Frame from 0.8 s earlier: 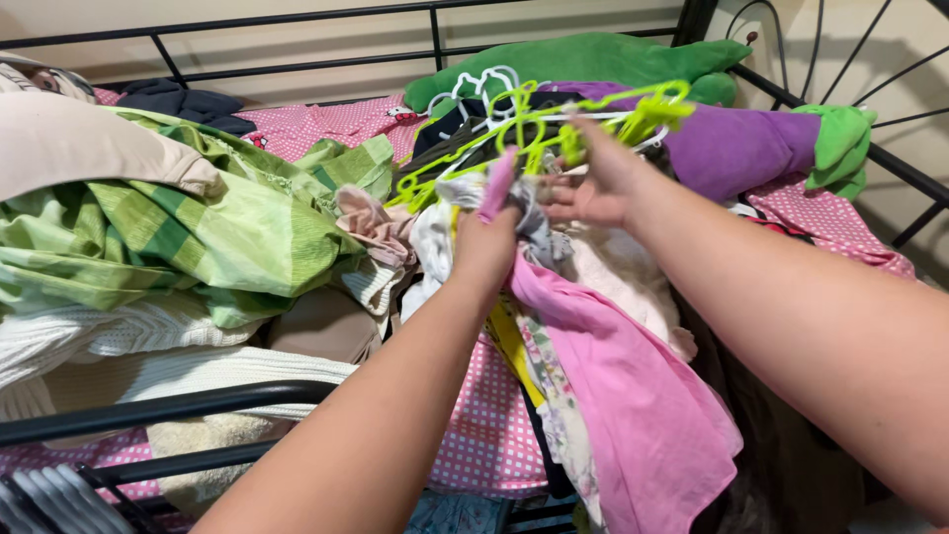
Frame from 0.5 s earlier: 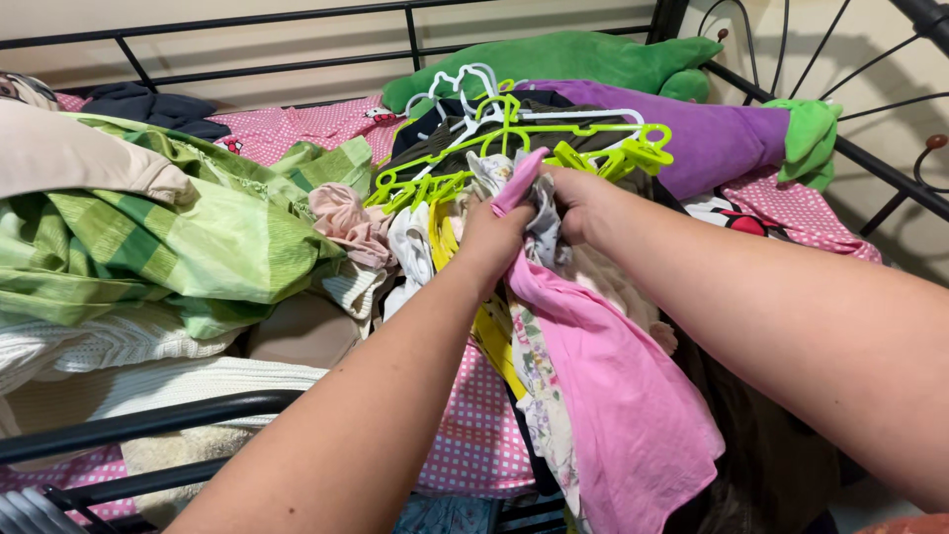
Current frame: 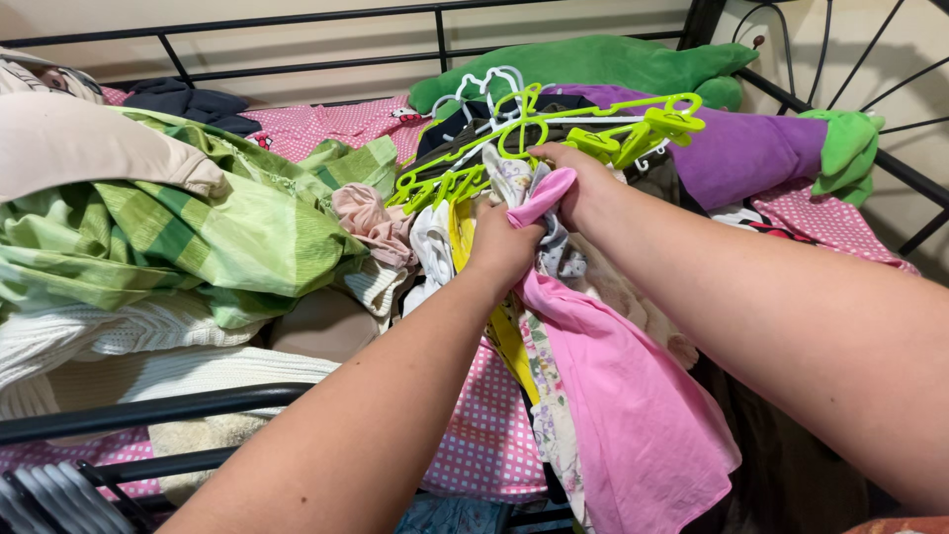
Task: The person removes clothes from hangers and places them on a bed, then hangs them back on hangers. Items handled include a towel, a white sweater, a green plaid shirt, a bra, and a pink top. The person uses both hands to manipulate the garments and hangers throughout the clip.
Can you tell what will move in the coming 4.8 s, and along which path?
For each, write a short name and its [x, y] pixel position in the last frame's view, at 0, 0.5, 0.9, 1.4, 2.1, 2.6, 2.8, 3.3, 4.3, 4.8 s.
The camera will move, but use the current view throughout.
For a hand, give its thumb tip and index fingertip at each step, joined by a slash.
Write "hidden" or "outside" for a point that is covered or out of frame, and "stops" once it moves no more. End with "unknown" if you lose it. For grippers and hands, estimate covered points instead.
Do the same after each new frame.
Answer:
bundle of pink, yellow and floral clothes: [578, 341] [572, 338] [572, 340] [573, 342] [580, 349] [557, 357] [553, 358] [558, 365] [565, 382] [368, 239]
lime green clip hanger: [537, 141] [531, 146] [543, 143] [546, 140] [570, 125] [556, 162] [546, 156] [601, 130] [650, 92] [662, 137]
left hand: [543, 223]/[533, 207] [531, 232]/[531, 218] [539, 249]/[550, 227] [534, 250]/[549, 222] [538, 248]/[542, 228] [484, 242]/[462, 227] [492, 241]/[494, 251] [522, 242]/[501, 229] [554, 269]/[546, 245] outside/[343, 9]
right hand: [528, 148]/[519, 169] [536, 149]/[526, 166] [540, 145]/[540, 165] [553, 131]/[543, 160] [550, 143]/[550, 158] [503, 180]/[511, 195] [497, 172]/[500, 191] [545, 146]/[540, 164] [553, 134]/[542, 141] [653, 115]/[622, 132]

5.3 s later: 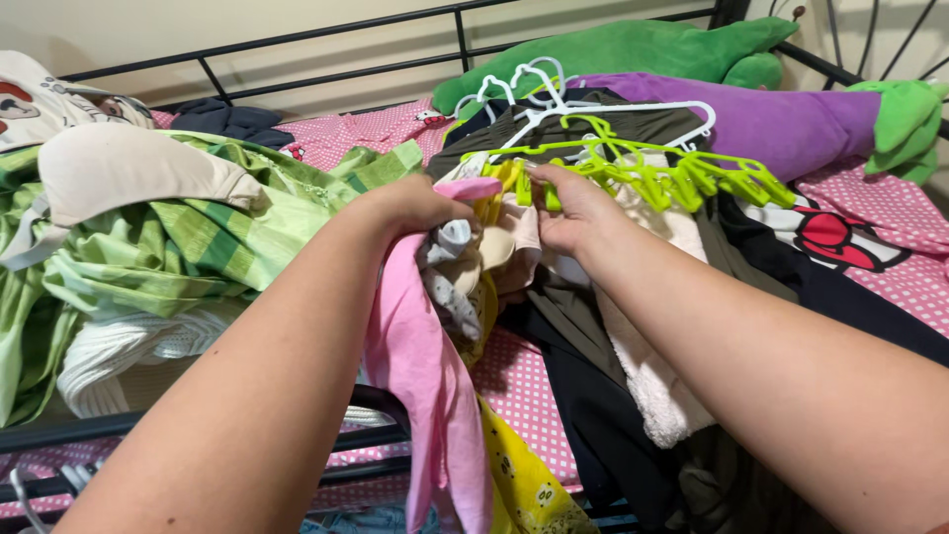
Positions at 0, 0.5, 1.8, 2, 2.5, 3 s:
bundle of pink, yellow and floral clothes: [442, 341] [451, 344] [360, 198] [251, 200] [246, 271] [292, 316]
lime green clip hanger: [630, 163] [612, 158] [649, 225] stops
left hand: [469, 229]/[449, 215] [508, 232]/[507, 235] [348, 53]/[357, 69] outside [160, 243]/[134, 196] [238, 303]/[222, 233]
right hand: [533, 167]/[530, 172] [526, 147]/[513, 155] [470, 174]/[442, 223] [349, 260]/[388, 178] [262, 148]/[264, 119] [274, 254]/[271, 216]

